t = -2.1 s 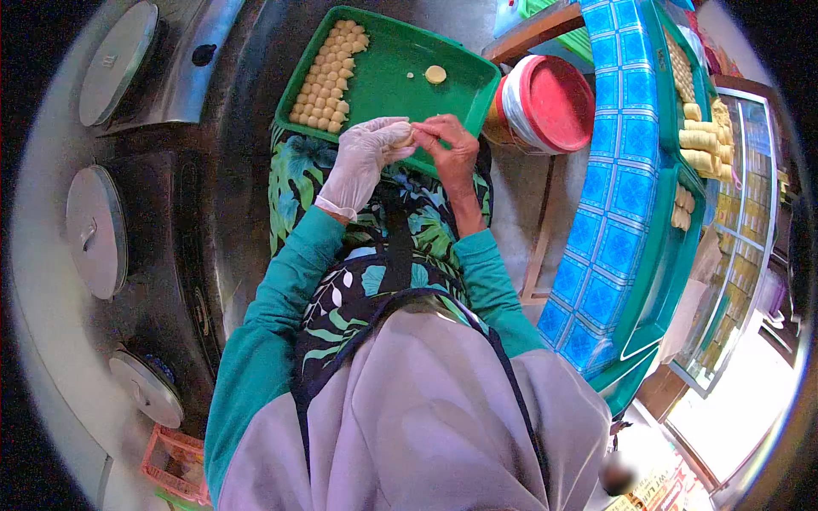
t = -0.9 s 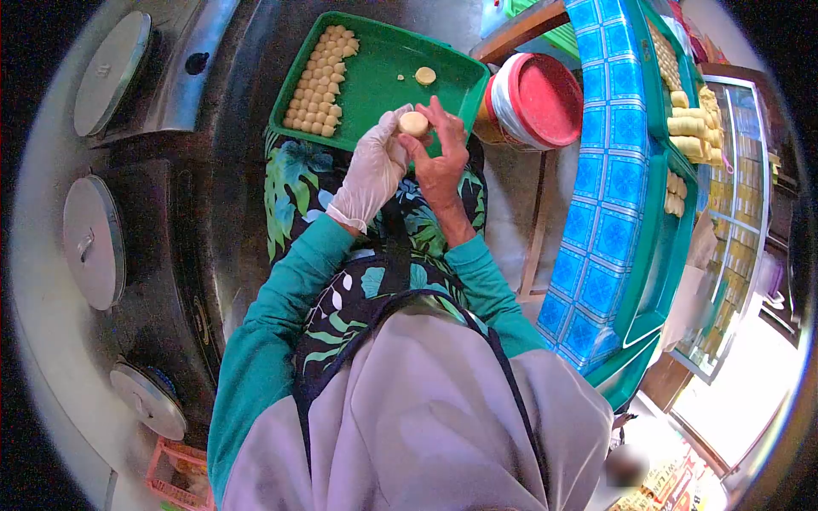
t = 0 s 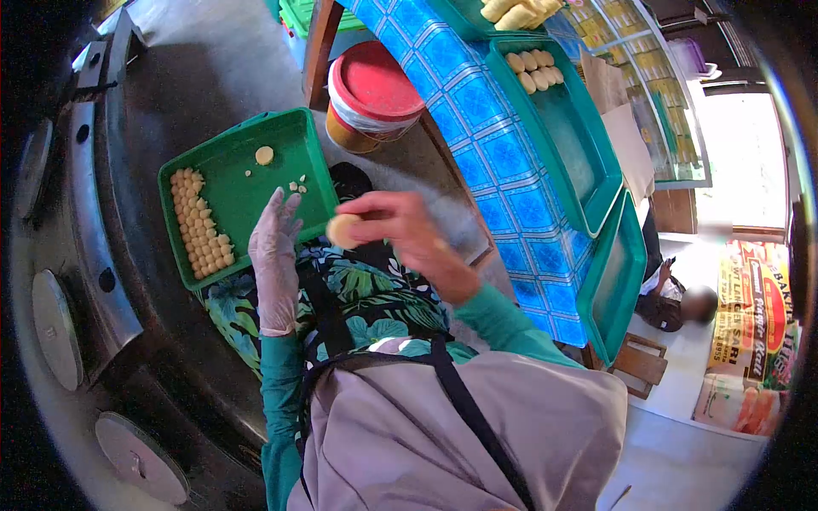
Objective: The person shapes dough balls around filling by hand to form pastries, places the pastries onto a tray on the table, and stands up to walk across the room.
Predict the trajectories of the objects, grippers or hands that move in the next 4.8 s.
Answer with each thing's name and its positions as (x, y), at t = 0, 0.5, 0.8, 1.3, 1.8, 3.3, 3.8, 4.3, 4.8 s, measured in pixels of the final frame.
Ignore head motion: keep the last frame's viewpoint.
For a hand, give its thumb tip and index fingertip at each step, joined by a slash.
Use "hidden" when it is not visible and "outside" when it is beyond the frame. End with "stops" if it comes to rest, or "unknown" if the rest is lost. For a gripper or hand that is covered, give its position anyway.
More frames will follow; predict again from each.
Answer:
round filled pastry: (344, 230) (545, 110) (538, 102) stops
dough scraps: (298, 185) (298, 185) (298, 185) (298, 185) hidden (261, 191) (245, 169) (252, 206) hidden
left hand: (273, 210)/(284, 194) (251, 224)/(268, 206) (246, 228)/(259, 216) (230, 232)/(245, 217) (203, 246)/(212, 231) (200, 265)/(204, 251) (199, 268)/(203, 254) (203, 257)/(210, 246) (212, 256)/(222, 245)
right hand: (351, 234)/(343, 212) (555, 107)/(555, 98) (538, 98)/(533, 100) (546, 99)/(541, 96) (305, 221)/(305, 211) (265, 189)/(254, 188) (233, 166)/(234, 165) (255, 228)/(256, 220) (266, 248)/(260, 239)

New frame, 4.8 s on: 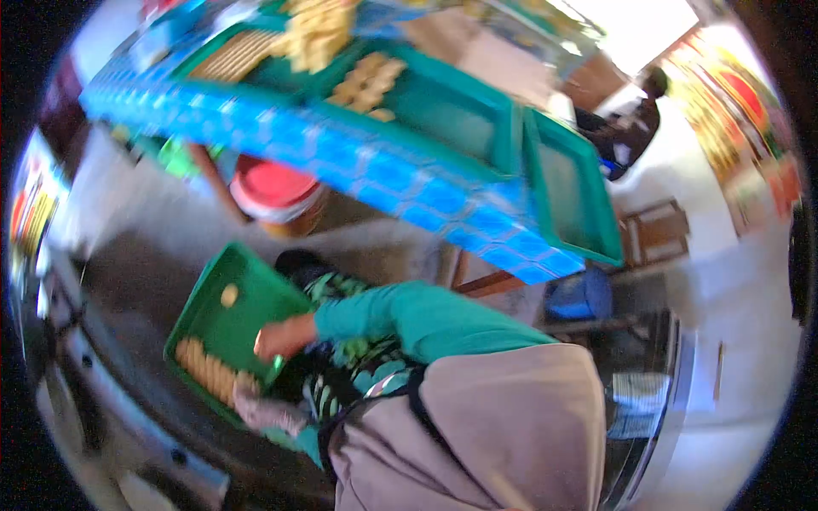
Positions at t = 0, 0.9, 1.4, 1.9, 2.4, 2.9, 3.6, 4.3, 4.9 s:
pale dough wrapper: hidden (192, 348) (247, 336) stops
left hand: (237, 394)/(240, 381) (233, 404)/(233, 391) (263, 352)/(239, 344) (268, 358)/(259, 351) (268, 357)/(263, 354) (266, 359)/(264, 356) (279, 339)/(255, 334) (264, 349)/(246, 341) (277, 336)/(253, 332)
right hand: (274, 362)/(266, 359) (190, 342)/(189, 337) (260, 327)/(236, 332) (223, 330)/(199, 336) (222, 333)/(197, 340) (226, 343)/(200, 351) (279, 315)/(259, 326) (259, 316)/(239, 327) (231, 306)/(210, 294)

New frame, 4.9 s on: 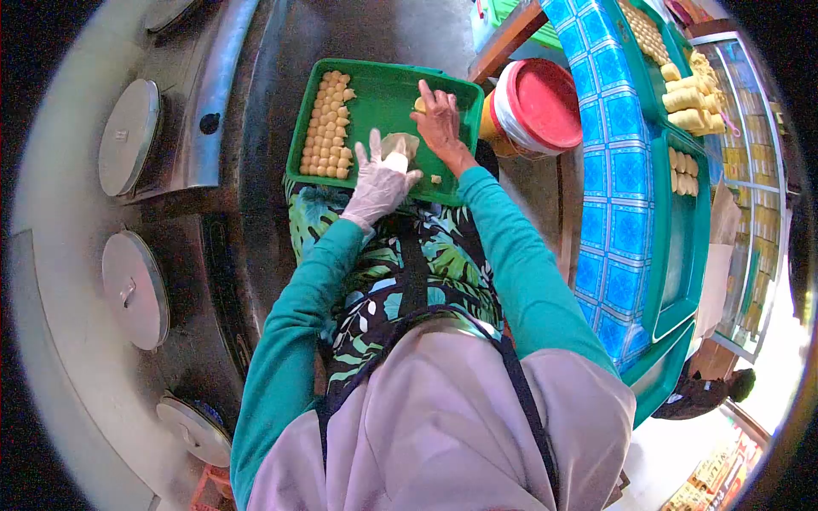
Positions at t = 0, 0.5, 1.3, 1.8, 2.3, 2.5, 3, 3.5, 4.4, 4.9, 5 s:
yellow filling disc: (422, 105) (425, 110) (401, 145) (401, 146) (399, 147) (399, 147) (399, 147) hidden hidden hidden hidden
pale dough wrapper: (400, 148) (402, 147) (398, 147) (399, 148) (397, 148) (398, 147) (401, 148) (403, 147) (405, 158) (416, 174) (414, 175)
left hand: (417, 176)/(406, 148) (398, 148)/(390, 131) (389, 150)/(380, 149) (385, 146)/(381, 145) (386, 148)/(369, 131) (381, 145)/(367, 130) (384, 145)/(383, 141) (399, 145)/(403, 137) (399, 153)/(400, 146) (416, 162)/(415, 149) (416, 164)/(412, 147)
right hand: (418, 113)/(421, 86) (417, 112)/(421, 83) (403, 147)/(406, 138) (400, 148)/(403, 139) (400, 149)/(403, 141) (396, 149)/(400, 140) (402, 144)/(399, 140) (411, 139)/(410, 138) (416, 167)/(416, 163) (426, 166)/(423, 158) (425, 168)/(424, 160)

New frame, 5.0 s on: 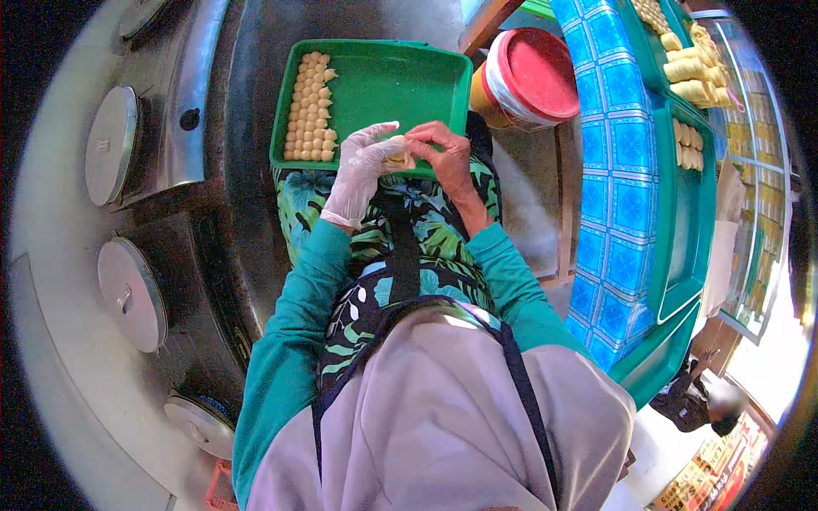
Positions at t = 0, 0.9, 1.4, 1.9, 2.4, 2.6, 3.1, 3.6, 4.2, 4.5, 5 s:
pale dough wrapper: (399, 153) (404, 154) (408, 154) (410, 162) (411, 147) (421, 152) (409, 155) (383, 152) (397, 140) (401, 144) (382, 139)
left hand: (400, 141)/(396, 123) (404, 139)/(403, 131) (403, 138)/(415, 135) (411, 150)/(416, 148) (402, 138)/(408, 131) (413, 145)/(422, 141) (413, 150)/(412, 147) (387, 143)/(388, 139) (389, 135)/(396, 123) (405, 148)/(404, 129) (365, 119)/(386, 106)
right hand: (411, 145)/(409, 137) (428, 144)/(409, 136) (429, 133)/(403, 133) (419, 154)/(419, 144) (422, 166)/(424, 148) (428, 160)/(432, 140) (423, 157)/(423, 150) (445, 128)/(448, 126) (429, 144)/(420, 135) (415, 134)/(409, 127) (420, 152)/(390, 119)

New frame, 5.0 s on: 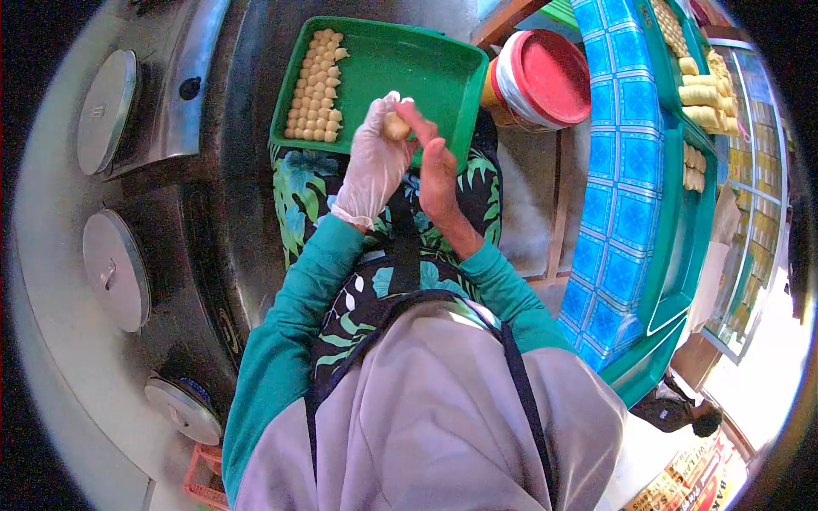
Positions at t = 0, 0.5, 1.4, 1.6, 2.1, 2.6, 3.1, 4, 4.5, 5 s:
pale dough wrapper: (396, 125) (420, 119) (460, 120) (465, 142) (467, 146) (467, 144) (474, 133) (478, 143) (639, 230) (682, 197)
left hand: (379, 102)/(402, 91) (408, 116)/(415, 100) (454, 118)/(471, 109) (466, 119)/(477, 110) (468, 128)/(484, 130) (466, 124)/(475, 116) (463, 118)/(484, 122) (480, 130)/(487, 117) (363, 96)/(381, 83) (295, 123)/(318, 113)
right hand: (438, 143)/(407, 105) (440, 125)/(471, 88) (448, 134)/(477, 106) (454, 142)/(494, 109) (455, 155)/(489, 119) (458, 156)/(503, 127) (449, 141)/(495, 111) (484, 142)/(487, 131) (652, 240)/(660, 215) (688, 199)/(689, 197)

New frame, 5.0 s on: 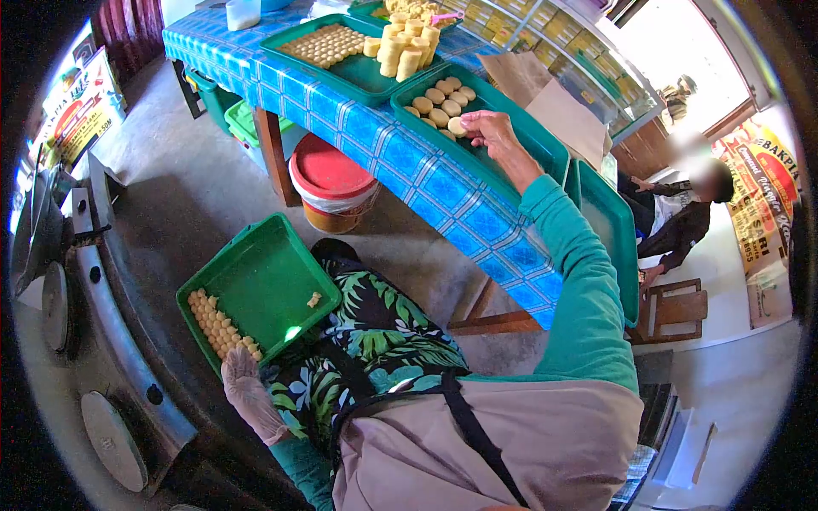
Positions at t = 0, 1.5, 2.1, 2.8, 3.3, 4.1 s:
small dough ball: hidden hidden (232, 312) (248, 272) (232, 285) (230, 319)
left hand: (225, 367)/(232, 350) (225, 412)/(223, 392) unknown
right hand: (461, 120)/(461, 117) (271, 328)/(264, 322) (242, 304)/(241, 305) (249, 266)/(253, 265) (234, 276)/(234, 273) (232, 314)/(229, 312)

